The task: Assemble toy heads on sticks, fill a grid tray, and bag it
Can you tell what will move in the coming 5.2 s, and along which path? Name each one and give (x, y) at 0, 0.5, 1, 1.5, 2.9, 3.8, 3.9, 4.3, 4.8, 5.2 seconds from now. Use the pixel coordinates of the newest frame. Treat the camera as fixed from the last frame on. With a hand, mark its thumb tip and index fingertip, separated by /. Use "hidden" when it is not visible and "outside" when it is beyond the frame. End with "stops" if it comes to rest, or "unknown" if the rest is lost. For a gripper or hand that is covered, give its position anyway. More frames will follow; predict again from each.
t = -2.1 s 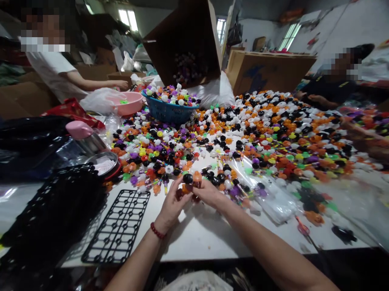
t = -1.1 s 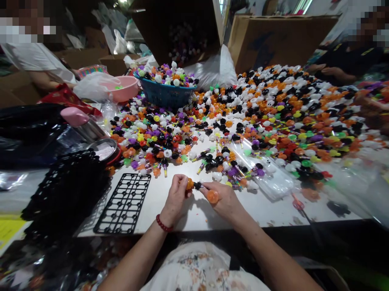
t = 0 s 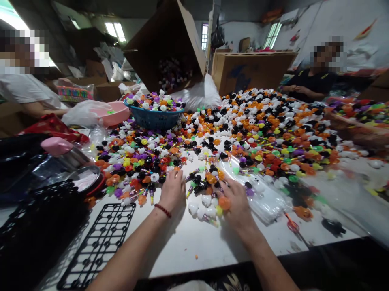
toy stick with orange ornament: (224, 204) (200, 204) (189, 215) (192, 224) hidden hidden hidden hidden hidden hidden
white toy head: hidden hidden (179, 208) (180, 216) hidden hidden hidden hidden hidden hidden
white ghost toy head: hidden hidden hidden hidden (148, 183) (176, 221) (178, 226) (178, 206) (179, 188) (173, 200)
striped stick with black ornament: hidden hidden hidden hidden (172, 173) (180, 221) (182, 226) (181, 213) (180, 200) (180, 200)
right hand: (218, 193)/(216, 183) (192, 212)/(196, 198) (192, 222)/(187, 214) (193, 228)/(193, 233) (170, 174)/(172, 173) (182, 216)/(185, 215) (183, 221)/(187, 220) (210, 184)/(216, 173) (192, 174)/(192, 166) (196, 168)/(196, 160)

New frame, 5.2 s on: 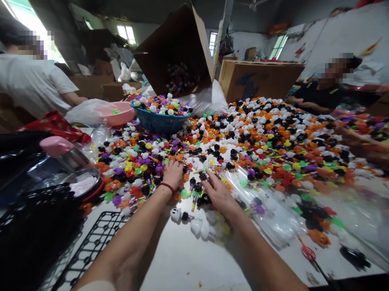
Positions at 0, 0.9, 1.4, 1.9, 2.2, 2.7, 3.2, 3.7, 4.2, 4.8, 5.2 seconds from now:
white toy head: hidden (193, 213) (195, 224) hidden hidden hidden hidden hidden hidden hidden hidden
toy stick with black ornament: hidden (204, 212) (200, 230) hidden hidden hidden hidden hidden hidden hidden hidden
white toy head: hidden hidden hidden hidden hidden (168, 189) (179, 201) (184, 213) (187, 223) hidden hidden
toy stick with orange ornament: hidden hidden hidden hidden hidden (181, 191) (188, 203) (191, 216) (192, 228) hidden hidden
left hand: (183, 171)/(184, 168) (194, 206)/(195, 211) (196, 216)/(198, 225) (181, 175)/(181, 174) (178, 180)/(179, 178) (166, 182)/(168, 188) (177, 194)/(180, 202) (183, 202)/(183, 213) (187, 213)/(186, 224) (172, 178)/(176, 176) (188, 170)/(188, 172)
right hand: (204, 180)/(204, 169) (210, 219)/(202, 210) (202, 231)/(198, 235) (212, 191)/(206, 188) (189, 175)/(187, 176) (187, 195)/(185, 196) (195, 207)/(191, 206) (191, 218)/(191, 227) (191, 229)/(192, 238) (192, 189)/(188, 188) (187, 191)/(185, 190)

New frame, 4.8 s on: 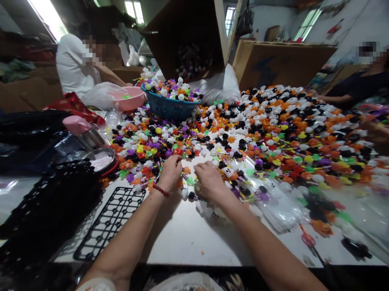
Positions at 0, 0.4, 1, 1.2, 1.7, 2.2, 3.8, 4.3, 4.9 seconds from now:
black toy head: hidden hidden (191, 171) (196, 181) (202, 189) (201, 195) hidden hidden hidden
striped stick with orange ornament: hidden hidden (207, 181) (206, 183) (209, 193) (207, 197) hidden hidden hidden
striped stick with white ornament: hidden hidden hidden hidden hidden hidden (196, 150) (183, 169) (183, 172)
left hand: (180, 162)/(184, 160) (195, 155)/(195, 158) (192, 155)/(197, 167) (195, 167)/(201, 177) (199, 178)/(203, 190) (198, 186)/(202, 194) (173, 165)/(179, 164) (175, 166)/(183, 169) (171, 167)/(182, 174)
right hand: (199, 172)/(195, 171) (193, 174)/(191, 174) (210, 184)/(210, 182) (210, 187)/(210, 184) (212, 193)/(212, 193) (212, 192)/(211, 196) (200, 152)/(200, 152) (184, 168)/(189, 167) (185, 173)/(187, 173)

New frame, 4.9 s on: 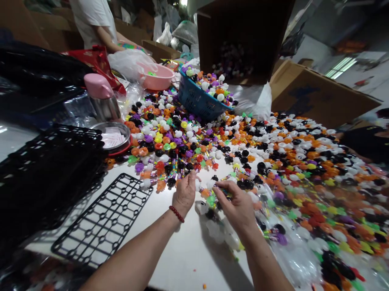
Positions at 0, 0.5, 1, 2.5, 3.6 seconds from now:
white ghost toy head: (197, 184) (199, 186) (200, 190) (201, 192) hidden
striped stick with white ornament: (211, 185) (207, 186) (206, 191) (209, 197) (207, 191)
right hand: (215, 188)/(214, 187) (211, 192)/(210, 189) (211, 192)/(211, 192) (211, 202)/(206, 201) (211, 199)/(206, 193)

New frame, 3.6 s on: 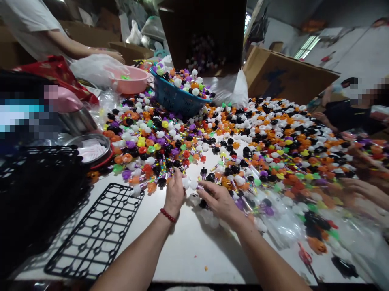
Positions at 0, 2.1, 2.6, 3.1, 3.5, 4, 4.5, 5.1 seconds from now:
striped stick with white ornament: (194, 184) hidden hidden hidden hidden hidden (188, 214) (188, 214)
black toy head: hidden hidden hidden (209, 194) (220, 259) (210, 265) (208, 266) (209, 270)
toy stick with orange ornament: hidden hidden hidden (236, 230) (234, 264) (227, 273) (221, 273) (220, 280)
right hand: (198, 191)/(194, 186) (195, 147)/(194, 145) unknown

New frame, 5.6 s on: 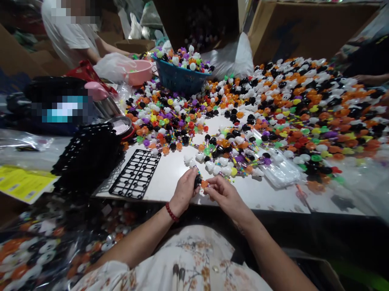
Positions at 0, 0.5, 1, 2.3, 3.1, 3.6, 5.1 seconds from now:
toy stick with orange ornament: (204, 184) (198, 186) (194, 183) hidden hidden hidden hidden
black toy head: hidden hidden hidden hidden hidden (193, 148) (197, 170)
striped stick with orange ornament: hidden hidden hidden hidden hidden (209, 148) (201, 170)
left hand: (199, 168)/(199, 178) (196, 173)/(195, 185) (191, 170)/(192, 178) (162, 155)/(162, 158) (191, 140)/(185, 139) (192, 148)/(193, 143) (196, 160)/(198, 172)
right hand: (205, 188)/(204, 186) (198, 185)/(198, 193) (195, 184)/(192, 189) (209, 143)/(209, 142) (207, 134)/(209, 140) (216, 148)/(214, 150) (200, 166)/(202, 171)

